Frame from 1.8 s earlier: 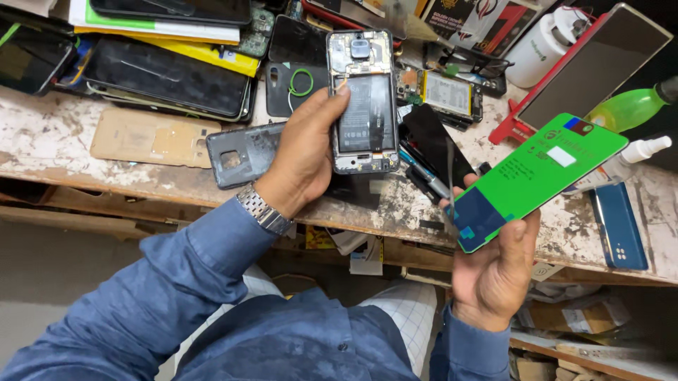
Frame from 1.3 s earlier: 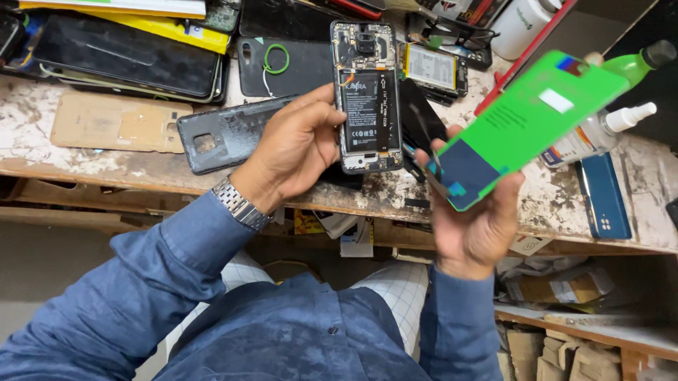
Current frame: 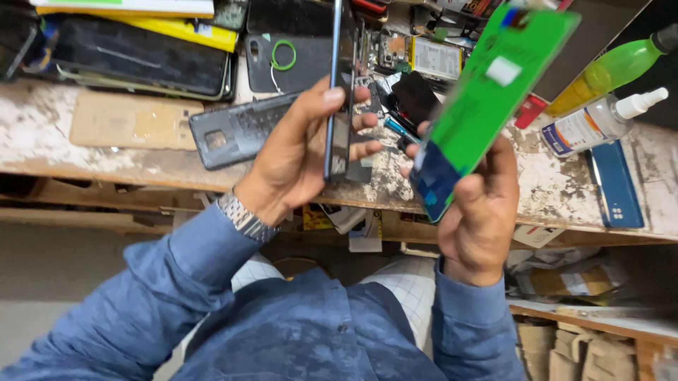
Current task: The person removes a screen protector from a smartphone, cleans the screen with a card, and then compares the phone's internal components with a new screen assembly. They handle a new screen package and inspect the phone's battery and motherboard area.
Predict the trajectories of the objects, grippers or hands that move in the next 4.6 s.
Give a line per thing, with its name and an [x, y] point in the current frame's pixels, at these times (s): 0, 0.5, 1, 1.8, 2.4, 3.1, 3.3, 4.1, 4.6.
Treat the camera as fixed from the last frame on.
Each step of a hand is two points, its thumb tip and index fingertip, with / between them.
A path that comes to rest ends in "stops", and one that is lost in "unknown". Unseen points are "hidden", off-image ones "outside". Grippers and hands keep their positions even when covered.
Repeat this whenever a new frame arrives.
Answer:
opened smartphone body with exposed battery: [340, 85] [325, 101] [334, 115] [330, 121] [350, 135] [338, 149] [339, 149] [334, 157] [384, 148]
replacement screen with green backing: [489, 101] [482, 157] [493, 156] [475, 162] [401, 140] [355, 148] [353, 148] [345, 155] hidden
left hand: [335, 95]/[360, 74] [316, 144]/[352, 72] [323, 174]/[356, 96] [332, 187]/[350, 94] [351, 208]/[356, 102] [342, 215]/[352, 115] [343, 215]/[355, 119] [344, 209]/[359, 123] [335, 117]/[369, 121]
right hand: [477, 185]/[474, 117] [450, 243]/[477, 185] [450, 244]/[487, 187] [435, 249]/[483, 186] [376, 225]/[412, 159] [342, 230]/[369, 164] [340, 231]/[366, 166] [334, 231]/[361, 162] [443, 179]/[369, 159]

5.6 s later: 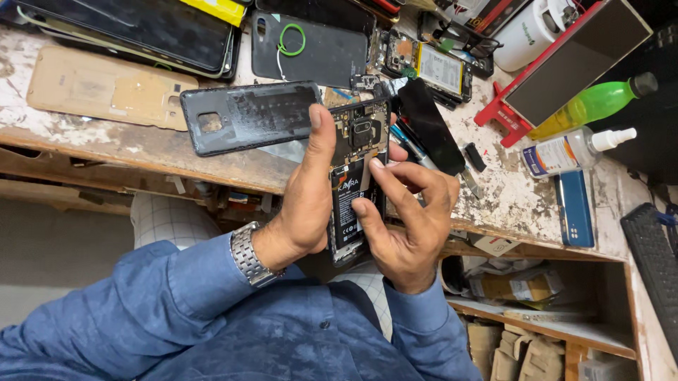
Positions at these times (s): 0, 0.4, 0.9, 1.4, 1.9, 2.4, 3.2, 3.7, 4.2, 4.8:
opened smartphone body with exposed battery: [358, 178] [359, 183] [357, 184] [355, 185] [358, 188] [363, 193] [324, 156] [301, 72] [307, 88] [327, 164]
left hand: [309, 108]/[389, 133] [317, 113]/[393, 136] [320, 113]/[394, 135] [321, 114]/[392, 140] [327, 114]/[396, 152] [348, 135]/[383, 136] [281, 105]/[341, 113] [221, 4]/[304, 20] [245, 4]/[345, 52] [277, 65]/[365, 103]
right hand: [352, 200]/[375, 163] [346, 205]/[375, 161] [343, 210]/[377, 163] [344, 209]/[370, 163] [350, 212]/[379, 173] [373, 187]/[384, 179] [344, 171]/[354, 158] unknown

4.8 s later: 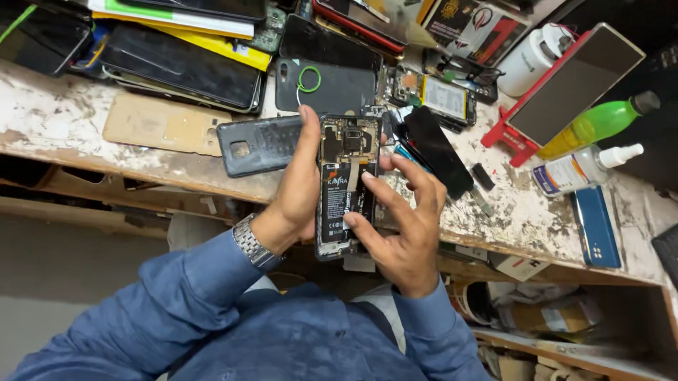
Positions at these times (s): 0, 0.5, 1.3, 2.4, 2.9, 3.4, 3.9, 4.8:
opened smartphone body with exposed battery: [347, 186] [336, 170] [340, 171] [336, 171] [334, 173] [331, 173] [337, 164] [360, 116]
left hand: [302, 103]/[380, 131] [305, 102]/[377, 128] [317, 107]/[377, 132] [316, 105]/[377, 130] [315, 106]/[377, 128] [314, 108]/[377, 132] [303, 96]/[377, 120] [335, 132]/[314, 81]
right hand: [343, 213]/[365, 171] [340, 203]/[354, 155] [340, 201]/[358, 155] [339, 203]/[368, 150] [337, 206]/[355, 157] [340, 200]/[354, 155] [338, 197]/[359, 144] [396, 147]/[405, 115]

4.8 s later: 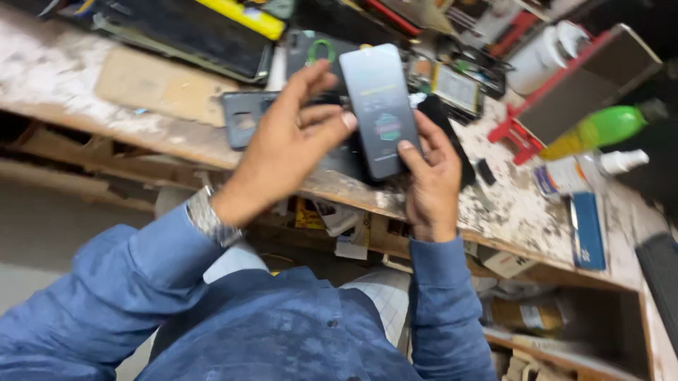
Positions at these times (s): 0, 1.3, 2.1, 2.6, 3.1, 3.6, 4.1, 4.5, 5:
opened smartphone body with exposed battery: [379, 112] [290, 118] stops
replacement screen with green backing: [379, 110] [290, 116] stops
black phone with printed Meetoo screen film: hidden hidden outside [229, 202] [333, 194] [354, 191] [332, 193] [316, 195] [347, 153]
green rubber band: hidden hidden hidden [229, 173] [336, 153] [357, 186] [336, 181] [319, 177] [356, 119]
green rubber band: hidden hidden hidden [231, 217] [332, 196] [326, 203] [321, 210] [316, 216] [344, 157]
green rubber band: hidden hidden hidden [222, 276] [335, 254] hidden hidden hidden [339, 206]
green rubber band: hidden hidden hidden [247, 188] [347, 187] [367, 183] [367, 172] [367, 163] [367, 152]
green rubber band: hidden hidden hidden [210, 202] [317, 186] [337, 178] [337, 168] [336, 161] [335, 151]
left hand: [347, 125]/[329, 68] outside outside [261, 272]/[202, 199] [329, 205]/[353, 205] [332, 164]/[357, 165] [330, 124]/[361, 138] [294, 139]/[350, 151] [296, 124]/[373, 163]
right hand: [404, 145]/[415, 112] [360, 125]/[365, 109] [380, 143]/[380, 126] [273, 238]/[268, 180] [526, 193]/[577, 159] [556, 98]/[604, 58] [557, 114]/[600, 79] [516, 131]/[553, 109] [407, 190]/[426, 170]

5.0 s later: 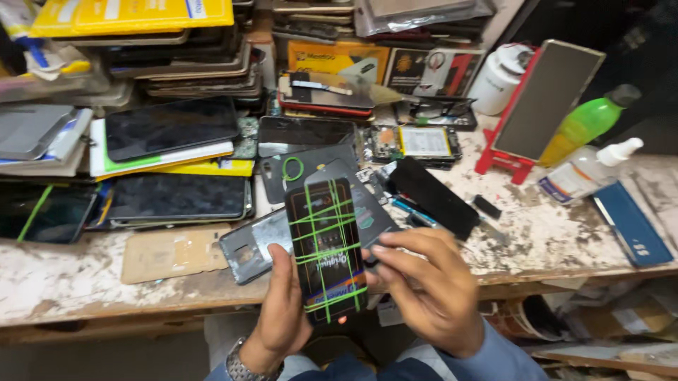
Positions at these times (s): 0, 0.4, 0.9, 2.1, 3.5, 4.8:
black phone with printed Meetoo screen film: [327, 250] [321, 233] [314, 229] [361, 267] [359, 244] [333, 201]
green rubber band: [323, 220] hidden hidden [393, 223] [465, 177] [465, 177]
green rubber band: [326, 254] hidden hidden hidden [353, 260] [386, 244]
green rubber band: [336, 300] hidden hidden hidden [351, 299] [355, 226]
green rubber band: [344, 241] hidden hidden hidden [373, 210] [343, 191]
green rubber band: [317, 252] hidden hidden hidden [357, 244] [323, 201]
left hand: [274, 246]/[357, 247] [263, 174]/[328, 175] [312, 212]/[330, 184] [378, 301]/[375, 231] [344, 233]/[371, 222] [289, 175]/[330, 172]
right hand: [380, 268]/[382, 249] [337, 242]/[328, 226] [326, 235]/[329, 226] [425, 201]/[427, 200] [367, 260]/[372, 252] [387, 251]/[396, 251]

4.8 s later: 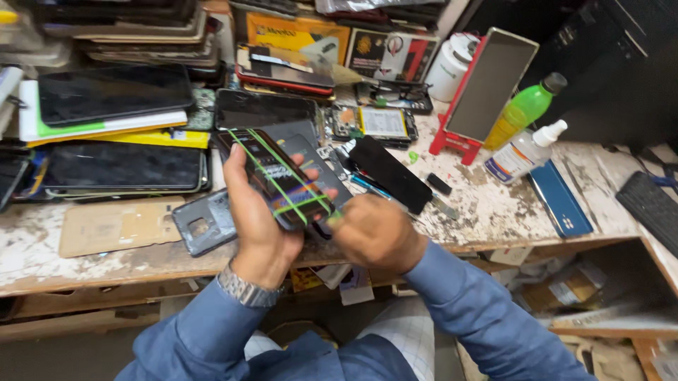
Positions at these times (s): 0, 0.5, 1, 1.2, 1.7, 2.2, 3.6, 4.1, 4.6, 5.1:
black phone with printed Meetoo screen film: [275, 178] [254, 156] [288, 168] [292, 161] [261, 138] [261, 143] [321, 219] [277, 156] [279, 148] [339, 188]
green rubber band: [333, 219] [410, 149] [423, 145] stops
green rubber band: [300, 204] [286, 195] [321, 213] [328, 213] [308, 206] [384, 158] hidden [413, 151] [413, 151] hidden
green rubber band: [286, 167] [266, 143] [302, 152] [306, 145] [274, 126] [272, 130] [351, 248] [349, 175] [406, 143] hidden
green rubber band: [265, 178] [247, 159] [280, 169] [286, 165] [252, 142] [256, 148] [309, 211] [265, 164] [270, 159] [369, 188]
left hand: [225, 148]/[272, 147] [214, 135]/[287, 125] [232, 150]/[306, 129] [237, 156]/[311, 132] [219, 147]/[268, 109] [214, 149]/[291, 118] [328, 217]/[347, 210] [296, 158]/[298, 135] [276, 149]/[304, 121] [323, 208]/[337, 199]
right hand: [333, 229]/[342, 228] [406, 148]/[419, 146] [355, 167]/[345, 180] [362, 164]/[353, 184] [315, 186]/[321, 186] [395, 159]/[398, 162] [373, 122]/[368, 154] [359, 167]/[349, 166] [375, 175]/[367, 158] [414, 149]/[419, 153]

